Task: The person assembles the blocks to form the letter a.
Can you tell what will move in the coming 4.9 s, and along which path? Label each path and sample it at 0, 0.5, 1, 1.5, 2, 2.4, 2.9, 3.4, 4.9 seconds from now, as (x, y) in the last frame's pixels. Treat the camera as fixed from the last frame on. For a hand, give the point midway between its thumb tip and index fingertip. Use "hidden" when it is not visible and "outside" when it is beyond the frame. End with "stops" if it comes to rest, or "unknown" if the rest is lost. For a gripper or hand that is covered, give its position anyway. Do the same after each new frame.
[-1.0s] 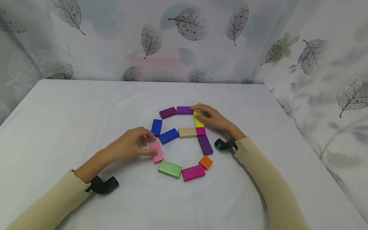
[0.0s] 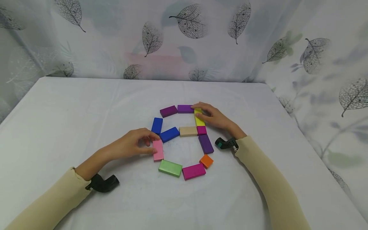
blue rectangular block: (157, 126) (157, 126) (158, 126) (157, 127) (155, 125) (156, 125) (155, 128) (162, 130) (187, 156)
left hand: (158, 146) (157, 131) (158, 127) (157, 128) (155, 126) (156, 126) (156, 129) (162, 132) (188, 158)

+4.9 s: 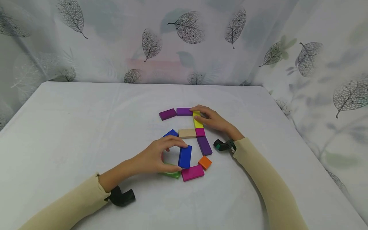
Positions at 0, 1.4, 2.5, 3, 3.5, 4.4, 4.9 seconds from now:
blue rectangular block: (185, 157) (193, 175) (203, 178) (215, 180) (221, 178) (220, 174) (219, 174)
left hand: (186, 159) (195, 172) (202, 175) (212, 177) (219, 176) (217, 173) (217, 171)

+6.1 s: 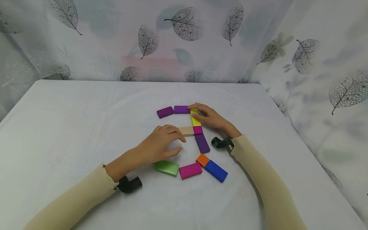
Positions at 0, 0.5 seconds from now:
left hand: (184, 146) (171, 135)

